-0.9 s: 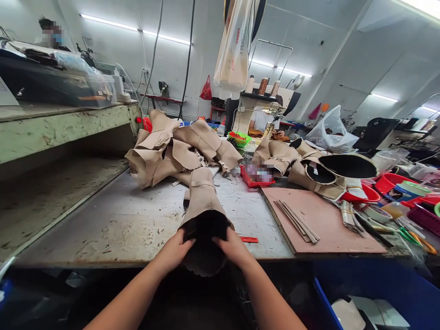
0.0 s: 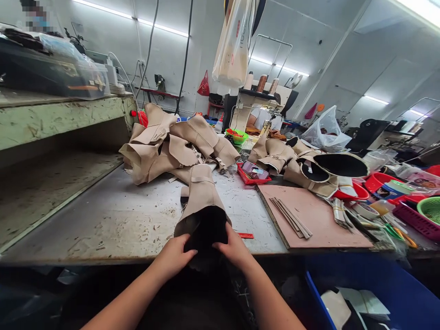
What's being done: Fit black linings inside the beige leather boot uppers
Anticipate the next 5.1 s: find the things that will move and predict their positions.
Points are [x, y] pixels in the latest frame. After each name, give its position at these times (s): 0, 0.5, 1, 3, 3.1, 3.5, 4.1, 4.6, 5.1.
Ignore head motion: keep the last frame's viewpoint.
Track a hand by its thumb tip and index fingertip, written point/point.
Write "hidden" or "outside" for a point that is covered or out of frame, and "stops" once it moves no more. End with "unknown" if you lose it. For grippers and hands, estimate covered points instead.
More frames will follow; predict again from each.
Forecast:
beige boot upper with black lining: [203, 214] [205, 215] [205, 215] [183, 217] [182, 214] [189, 211] [205, 213] [196, 211] [201, 215]
left hand: [193, 250]/[196, 248] [192, 247]/[195, 246] [192, 248]/[195, 247] [170, 251]/[167, 253] [171, 247]/[168, 249] [191, 234]/[198, 230] [197, 238]/[205, 230] [196, 224]/[202, 224] [191, 234]/[199, 228]

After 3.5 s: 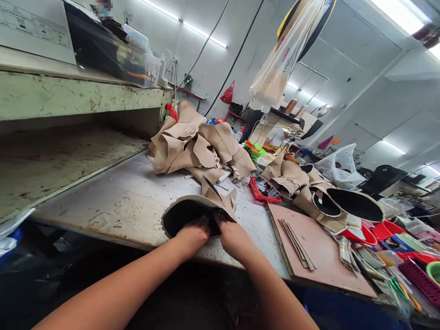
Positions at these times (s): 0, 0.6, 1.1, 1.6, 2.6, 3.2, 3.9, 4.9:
beige boot upper with black lining: [203, 209] [216, 215] [208, 211] [213, 216] [201, 210] [198, 209] [229, 219] [201, 237]
left hand: [201, 233]/[207, 230] [204, 237]/[212, 232] [208, 224]/[212, 226] [203, 232]/[209, 229] [199, 241]/[209, 238] [172, 248]/[186, 235] [192, 261]/[205, 235] [197, 223]/[206, 238]
right hand: [224, 233]/[214, 217] [237, 240]/[225, 222] [215, 231]/[215, 220] [230, 242]/[223, 243] [200, 214]/[198, 213] [194, 241]/[181, 231] [245, 217]/[225, 221] [205, 237]/[212, 232]

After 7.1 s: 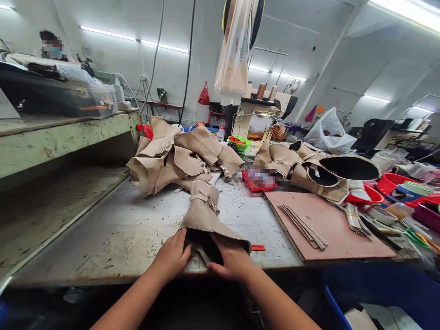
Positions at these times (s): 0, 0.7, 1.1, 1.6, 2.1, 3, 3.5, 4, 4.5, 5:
left hand: [186, 243]/[189, 229] [201, 249]/[209, 243] [184, 243]/[200, 232] [192, 270]/[206, 247] [195, 253]/[197, 239] [189, 249]/[201, 235] [194, 268]/[204, 248] [203, 259]/[202, 254] [197, 256]/[203, 244] [196, 271]/[205, 246]
right hand: [211, 263]/[208, 233] [221, 248]/[213, 233] [224, 240]/[215, 233] [223, 241]/[215, 234] [220, 238]/[213, 231] [218, 243]/[210, 231] [218, 243]/[210, 232] [214, 246]/[207, 235] [217, 251]/[207, 234] [216, 266]/[203, 250]

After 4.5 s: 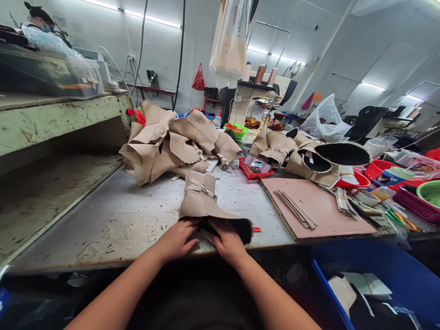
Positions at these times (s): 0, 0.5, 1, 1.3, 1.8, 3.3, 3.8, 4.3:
beige boot upper with black lining: [208, 207] [207, 208] [208, 207] [200, 205] [202, 204] [202, 204] [194, 210] [203, 217]
left hand: [196, 240]/[201, 229] [195, 254]/[203, 231] [217, 247]/[221, 224] [217, 251]/[217, 223] [211, 236]/[219, 219] [200, 261]/[212, 236] [210, 232]/[210, 218] [216, 245]/[209, 219]
right hand: [215, 235]/[205, 220] [214, 248]/[201, 235] [228, 245]/[221, 232] [228, 236]/[218, 226] [232, 228]/[225, 223] [239, 256]/[229, 240] [215, 232]/[214, 227] [223, 216]/[221, 229]

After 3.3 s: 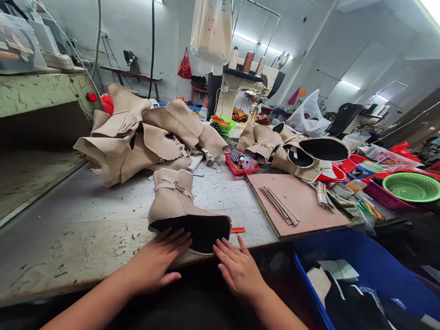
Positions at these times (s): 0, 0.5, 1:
beige boot upper with black lining: [182, 209] [171, 218] [181, 225]
left hand: [178, 276]/[193, 244] [190, 241]/[191, 224] [197, 255]/[190, 225]
right hand: [222, 265]/[211, 248] [194, 244]/[193, 237] [202, 225]/[201, 238]

